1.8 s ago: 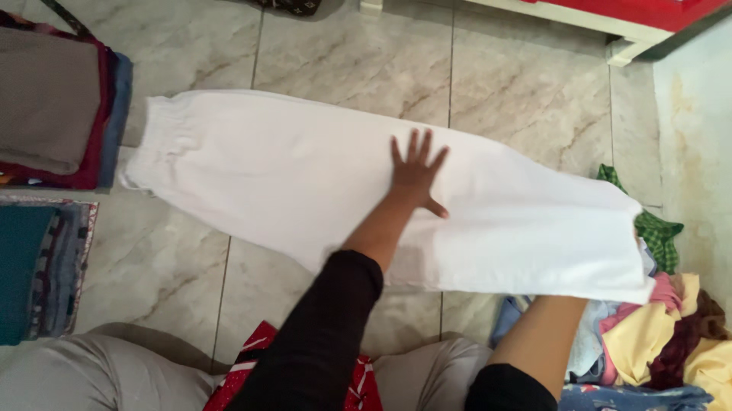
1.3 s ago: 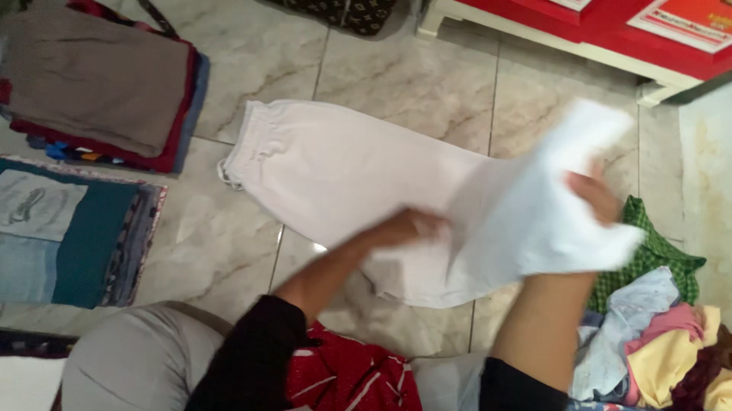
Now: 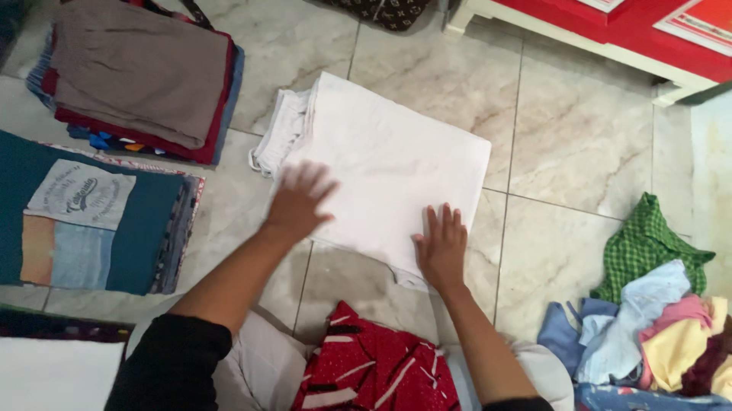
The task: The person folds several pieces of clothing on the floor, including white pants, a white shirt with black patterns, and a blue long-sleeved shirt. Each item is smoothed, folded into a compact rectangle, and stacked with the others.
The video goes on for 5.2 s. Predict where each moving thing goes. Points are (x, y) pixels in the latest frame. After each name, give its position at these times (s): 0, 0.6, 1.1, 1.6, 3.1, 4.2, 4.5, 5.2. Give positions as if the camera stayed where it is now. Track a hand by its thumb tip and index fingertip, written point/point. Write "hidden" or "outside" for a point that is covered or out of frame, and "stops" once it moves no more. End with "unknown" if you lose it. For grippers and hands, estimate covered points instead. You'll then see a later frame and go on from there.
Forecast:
white pants: (383, 177) (386, 177) (399, 178) (397, 176) (386, 177) (370, 170) (373, 169) (286, 162)
left hand: (333, 218)/(337, 180) (407, 173)/(412, 134) (436, 158)/(425, 115) (450, 188)/(440, 153) (397, 238)/(394, 232) (369, 233)/(356, 180) (370, 211)/(358, 177) (306, 141)/(328, 133)
right hand: (421, 236)/(434, 211) (455, 212)/(480, 204) (488, 205)/(488, 205) (489, 206)/(485, 202) (454, 100)/(458, 97) (392, 146)/(405, 121) (409, 179)/(436, 169) (291, 222)/(273, 175)

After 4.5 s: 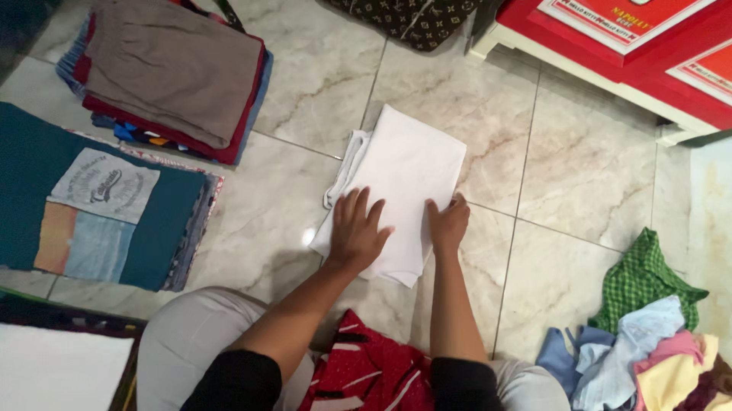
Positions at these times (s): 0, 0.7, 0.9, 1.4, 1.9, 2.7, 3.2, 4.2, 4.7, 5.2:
white pants: (396, 192) (311, 181) (339, 182) (305, 201) outside outside outside outside outside outside
left hand: (393, 234)/(383, 200) (333, 160)/(354, 153) (328, 168)/(350, 160) (311, 181)/(336, 169) outside outside outside outside outside outside
right hand: (428, 203)/(456, 195) (317, 241)/(304, 194) (299, 251)/(282, 201) (340, 304)/(314, 280) outside/(218, 394) outside outside outside outside outside

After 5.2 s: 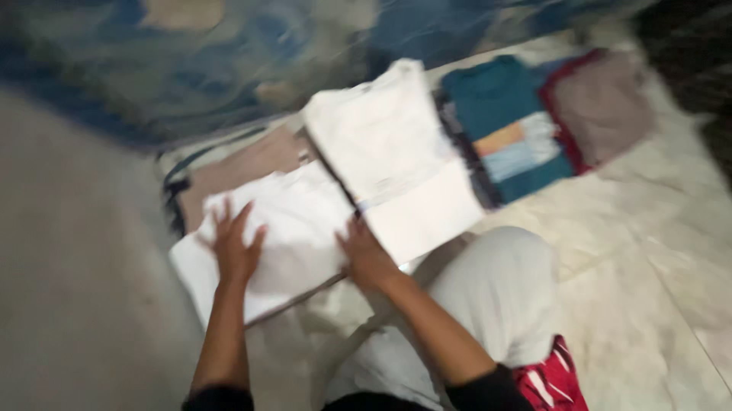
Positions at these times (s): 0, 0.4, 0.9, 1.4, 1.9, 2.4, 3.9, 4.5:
white pants: (280, 240) (344, 231) hidden hidden hidden hidden hidden hidden
left hand: (270, 228)/(250, 202) (434, 229)/(437, 207) outside outside outside outside outside (694, 375)/(714, 409)
right hand: (345, 270)/(343, 235) (573, 345)/(565, 314) outside outside outside outside outside outside

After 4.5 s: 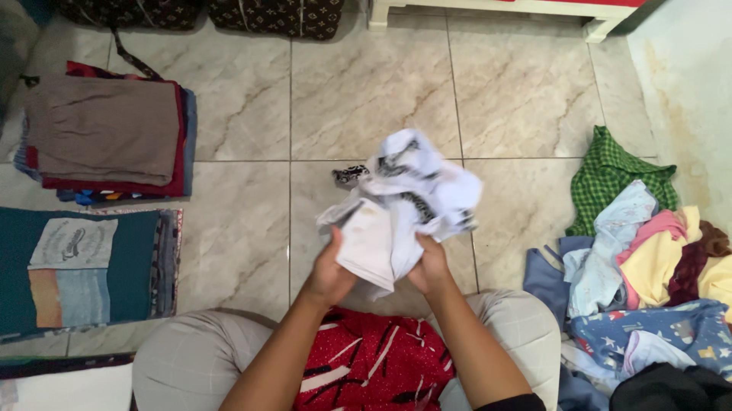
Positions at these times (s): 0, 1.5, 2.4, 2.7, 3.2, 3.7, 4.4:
white shirt with black patterns: (403, 208) (387, 222) (392, 220) (398, 219) (411, 213) (455, 247) (375, 131)
plain white cloth: hidden hidden outside (704, 334) stops
left hand: (333, 226)/(373, 221) (337, 231)/(315, 227) (342, 241)/(317, 222) (345, 251)/(322, 212) (382, 263)/(385, 252) (381, 275)/(376, 260) (214, 201)/(226, 187)
right hand: (416, 229)/(403, 216) (403, 240)/(447, 221) (705, 314)/outside (502, 227)/(524, 202) (398, 254)/(378, 228) (559, 253)/(557, 227) (533, 170)/(533, 158)

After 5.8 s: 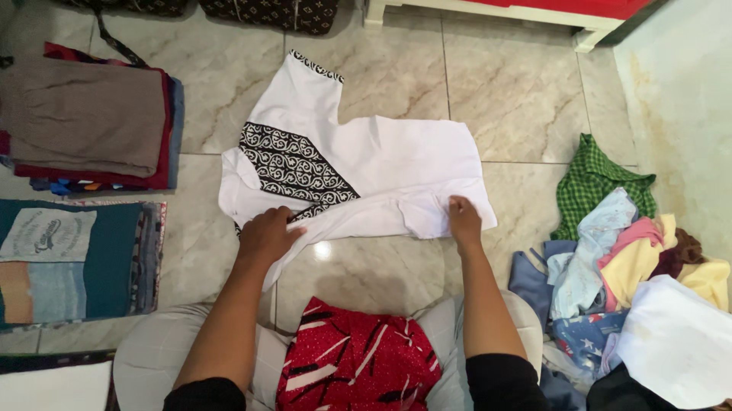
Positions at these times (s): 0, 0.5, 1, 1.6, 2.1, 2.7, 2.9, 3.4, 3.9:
white shirt with black patterns: (360, 177) (357, 185) (321, 178) (316, 178) (320, 179) (325, 182) (323, 187) stops
left hand: (300, 230)/(287, 220) (309, 242)/(299, 226) (254, 186)/(244, 193) (308, 225)/(303, 194) (300, 215)/(301, 205) (379, 246)/(369, 241) (382, 249)/(376, 254) (381, 255)/(377, 252) (356, 234)/(369, 228)
right hand: (452, 203)/(454, 198) (447, 207)/(457, 198) (463, 194)/(461, 194) (420, 209)/(426, 204) (440, 221)/(431, 222) (436, 221)/(421, 218) (403, 234)/(399, 233) (421, 216)/(408, 221) (401, 226)/(401, 210)

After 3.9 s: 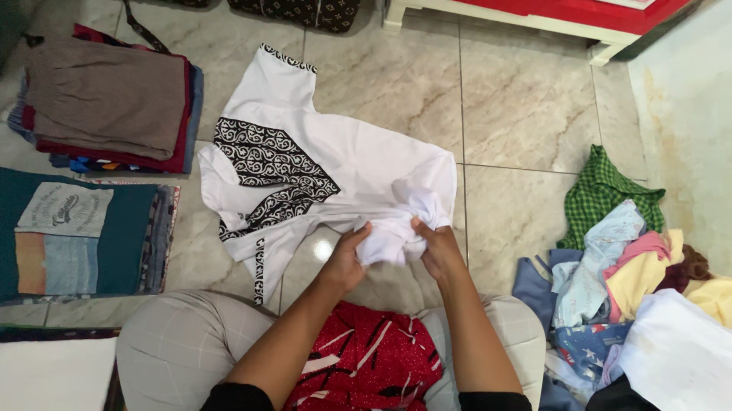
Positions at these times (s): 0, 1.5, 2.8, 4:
white shirt with black patterns: (334, 180) (336, 185) (346, 205) (333, 195)
left hand: (367, 225)/(379, 221) (396, 272)/(386, 246) (419, 277)/(424, 275) (289, 206)/(288, 210)
right hand: (411, 220)/(412, 205) (399, 233)/(406, 211) (458, 212)/(462, 215) (333, 245)/(329, 219)

